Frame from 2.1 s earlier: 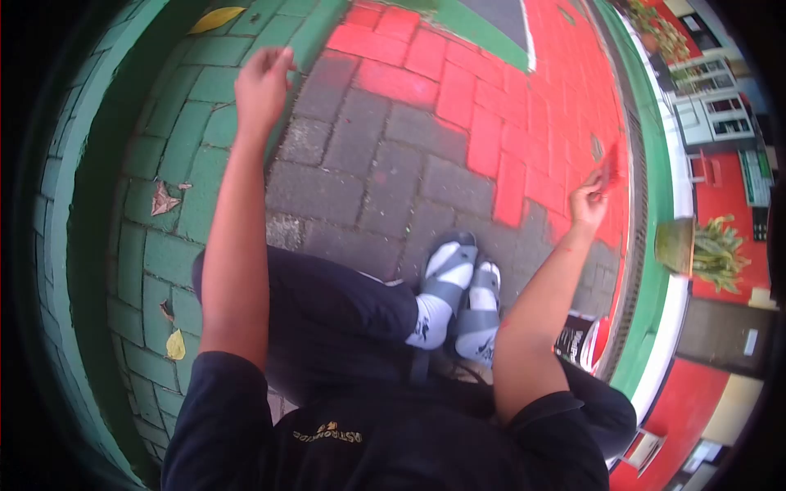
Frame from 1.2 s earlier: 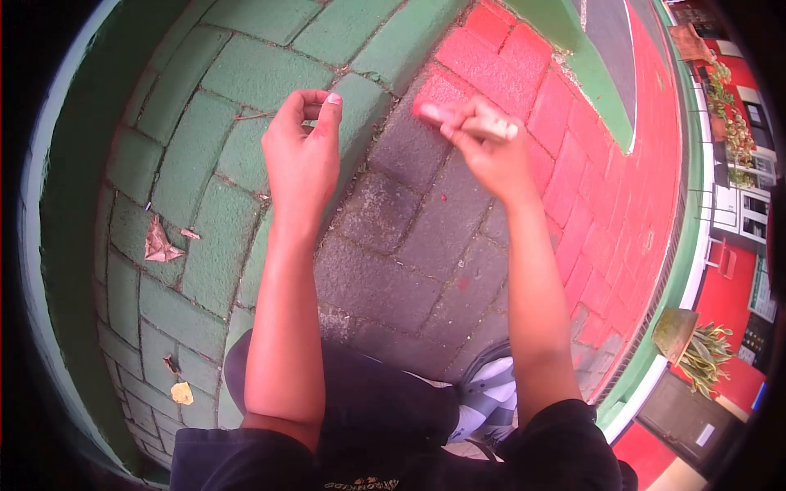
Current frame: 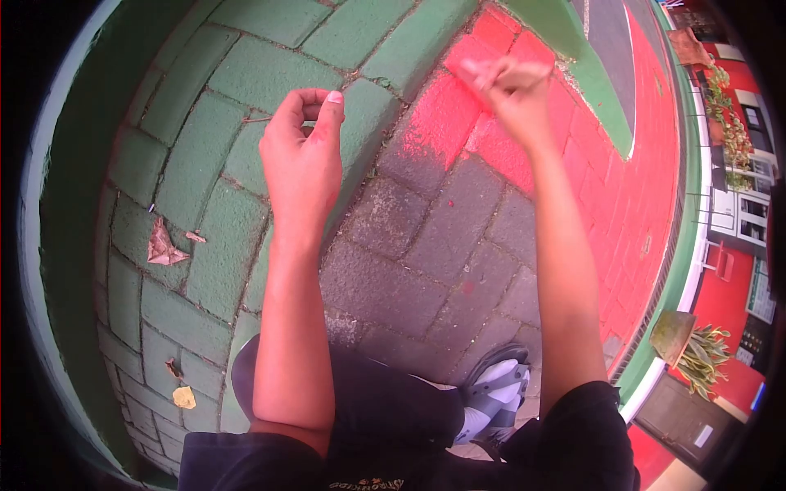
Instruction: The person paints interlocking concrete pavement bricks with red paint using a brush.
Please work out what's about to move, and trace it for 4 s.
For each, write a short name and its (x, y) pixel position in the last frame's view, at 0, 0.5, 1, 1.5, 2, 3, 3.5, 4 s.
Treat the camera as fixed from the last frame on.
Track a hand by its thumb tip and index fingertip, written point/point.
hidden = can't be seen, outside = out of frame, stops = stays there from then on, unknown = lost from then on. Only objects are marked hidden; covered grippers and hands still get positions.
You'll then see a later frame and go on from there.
paintbrush with pale wooden handle and red bristles: (494, 74) (502, 63) (438, 160) (424, 181) (533, 107) (526, 165) (498, 130) (543, 133)
left hand: (337, 96)/(331, 103) (333, 96)/(327, 103) (329, 93)/(324, 101) (320, 91)/(318, 100) (322, 91)/(320, 98) (323, 89)/(325, 100) (327, 91)/(327, 101) (333, 93)/(335, 103)
right hand: (480, 79)/(489, 86) (482, 66)/(493, 69) (434, 172)/(443, 174) (434, 188)/(427, 192) (524, 97)/(529, 107) (523, 147)/(530, 157) (487, 118)/(493, 117) (537, 124)/(543, 131)

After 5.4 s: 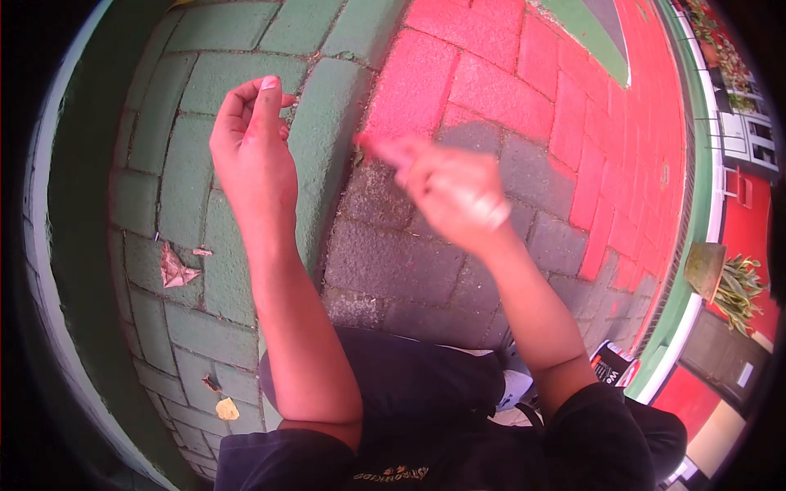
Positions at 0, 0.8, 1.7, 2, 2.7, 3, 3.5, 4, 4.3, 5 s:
paintbrush with pale wooden handle and red bristles: (424, 174) (441, 96) (475, 47) (420, 132) (436, 128) (452, 115) (424, 193) (461, 66) (481, 88) (473, 81)
left hand: (273, 78)/(279, 87) (263, 79)/(271, 88) (259, 79)/(267, 84) (259, 81)/(267, 83) (265, 84)/(271, 78) (248, 90)/(254, 81) (250, 84)/(258, 94) (255, 82)/(267, 94) (256, 81)/(268, 96) (464, 230)/(439, 170)
right hand: (411, 180)/(404, 179) (420, 85)/(434, 90) (456, 44)/(482, 49) (417, 141)/(418, 147) (426, 131)/(430, 141) (450, 110)/(472, 115) (423, 209)/(438, 208) (446, 72)/(454, 76) (466, 95)/(473, 103) (450, 86)/(475, 94)

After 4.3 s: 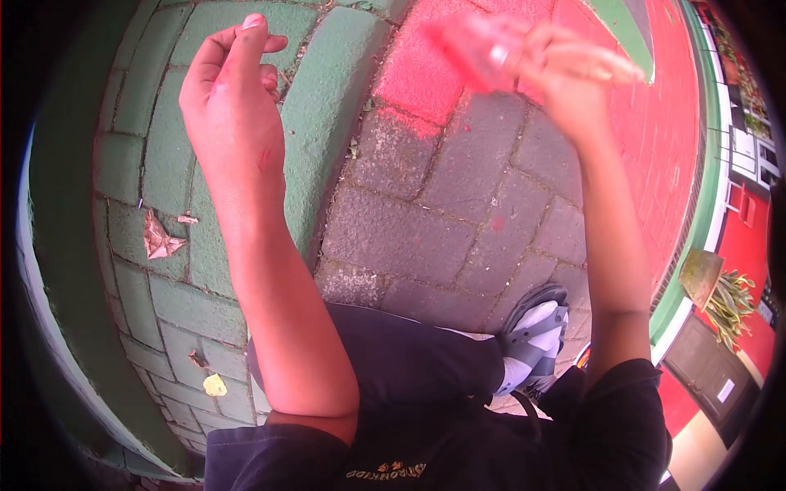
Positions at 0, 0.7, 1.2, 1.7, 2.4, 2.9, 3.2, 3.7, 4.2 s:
paintbrush with pale wooden handle and red bristles: (522, 54) (513, 45) (544, 18) (533, 14) (504, 7) (499, 34) (485, 88) (569, 63) (513, 55)
left hand: (256, 15)/(268, 35) (483, 208)/(460, 139) (494, 240)/(503, 177) (499, 260)/(502, 202) (470, 264)/(467, 254) (513, 326)/(502, 314) (515, 320)/(502, 308) (517, 327)/(506, 316) (520, 338)/(511, 327)
right hand: (504, 59)/(511, 68) (485, 47)/(514, 59) (526, 12)/(555, 28) (509, 28)/(521, 37) (488, 23)/(501, 30) (483, 31)/(518, 41) (484, 101)/(496, 109) (547, 69)/(570, 84) (495, 55)/(524, 59)

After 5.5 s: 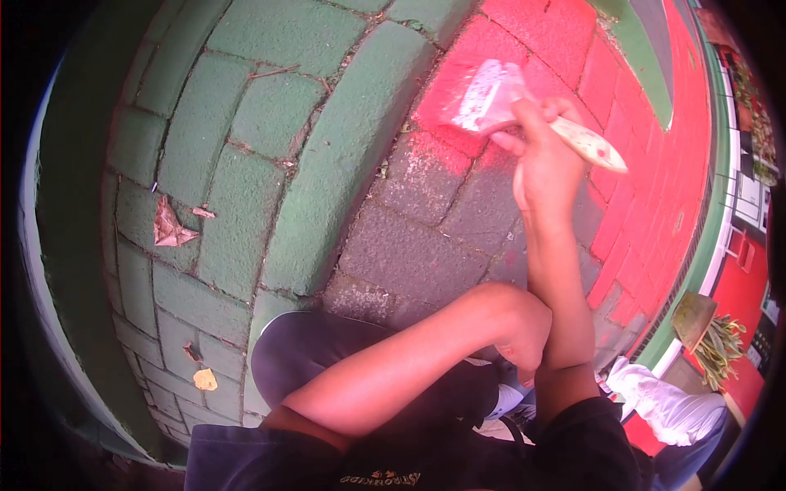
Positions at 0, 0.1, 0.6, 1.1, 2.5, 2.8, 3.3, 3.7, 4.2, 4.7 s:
paintbrush with pale wooden handle and red bristles: (523, 110) (514, 119) (523, 100) (544, 109) (561, 57) (567, 32) (565, 9) (581, 120) (538, 101) (588, 179)
left hand: (520, 377)/(515, 365) (517, 374)/(512, 364) (524, 375)/(515, 364) (525, 363)/(515, 350) (527, 342)/(510, 331) (523, 339)/(508, 328) (522, 339)/(510, 326) (523, 356)/(514, 344) (516, 335)/(517, 335) (489, 313)/(499, 329)
right hand: (514, 100)/(537, 111) (507, 106)/(530, 116) (512, 91)/(535, 102) (529, 90)/(552, 101) (554, 42)/(568, 48) (554, 14)/(568, 20) outside/(565, 1) (575, 105)/(588, 117) (530, 86)/(547, 95) (590, 164)/(600, 180)

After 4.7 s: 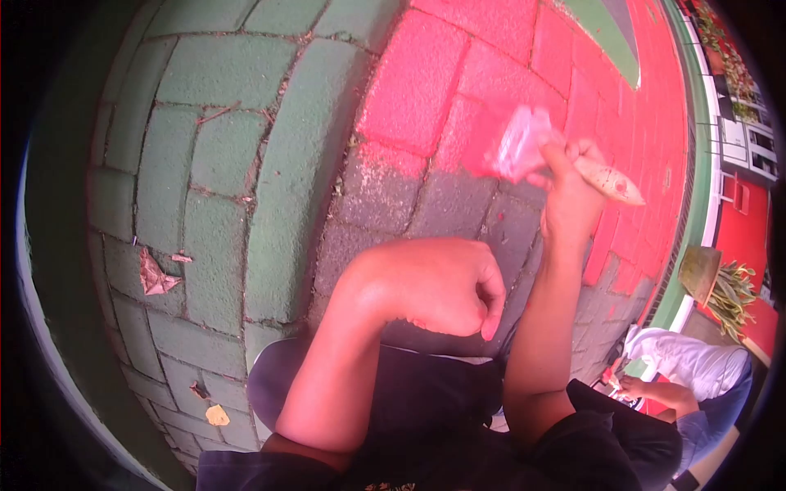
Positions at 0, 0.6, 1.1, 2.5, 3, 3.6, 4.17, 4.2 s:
paintbrush with pale wooden handle and red bristles: (550, 155) (531, 146) (517, 137) (559, 179) (552, 157) (536, 131) (549, 126) (540, 133)
left hand: (457, 317)/(474, 331) (462, 314)/(477, 323) (484, 334)/(479, 324) (479, 321)/(475, 312) (485, 331)/(477, 321) (461, 336)/(465, 333) (279, 78)/(283, 108) (277, 79)/(280, 110)
right hand: (549, 139)/(563, 153) (514, 137)/(531, 144) (495, 128)/(499, 141) (552, 160)/(569, 168) (530, 166)/(539, 174) (523, 143)/(523, 152) (521, 137)/(537, 152) (522, 132)/(533, 148)

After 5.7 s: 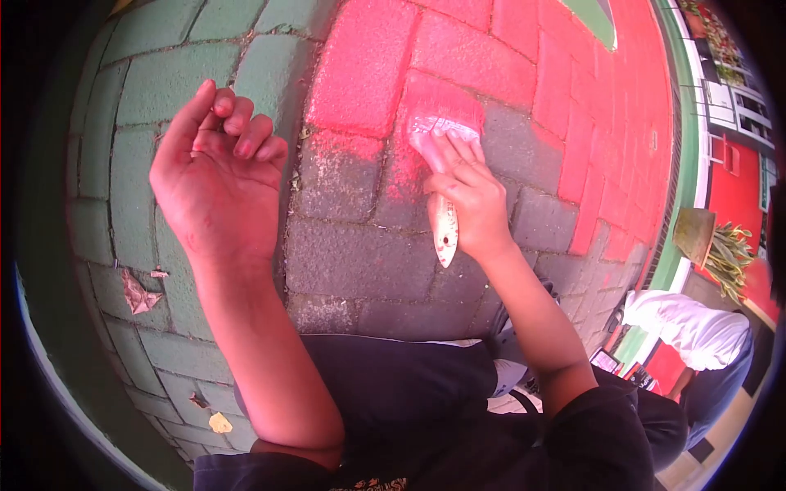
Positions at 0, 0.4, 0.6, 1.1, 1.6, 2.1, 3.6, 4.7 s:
paintbrush with pale wooden handle and red bristles: (443, 166) (467, 231) (464, 178) (452, 119) (528, 90) (525, 149) (450, 267) (482, 200)
left hand: (210, 87)/(215, 111) (203, 92)/(208, 116) (201, 94)/(207, 115) (194, 99)/(199, 120) (192, 101)/(199, 120) (198, 94)/(206, 116) (202, 102)/(213, 111) (203, 102)/(216, 110)
right hand: (437, 192)/(435, 182) (459, 259)/(466, 243) (468, 191)/(473, 165) (457, 120)/(454, 90) (510, 97)/(529, 104) (520, 156)/(537, 158) (440, 296)/(454, 288) (475, 194)/(479, 190)

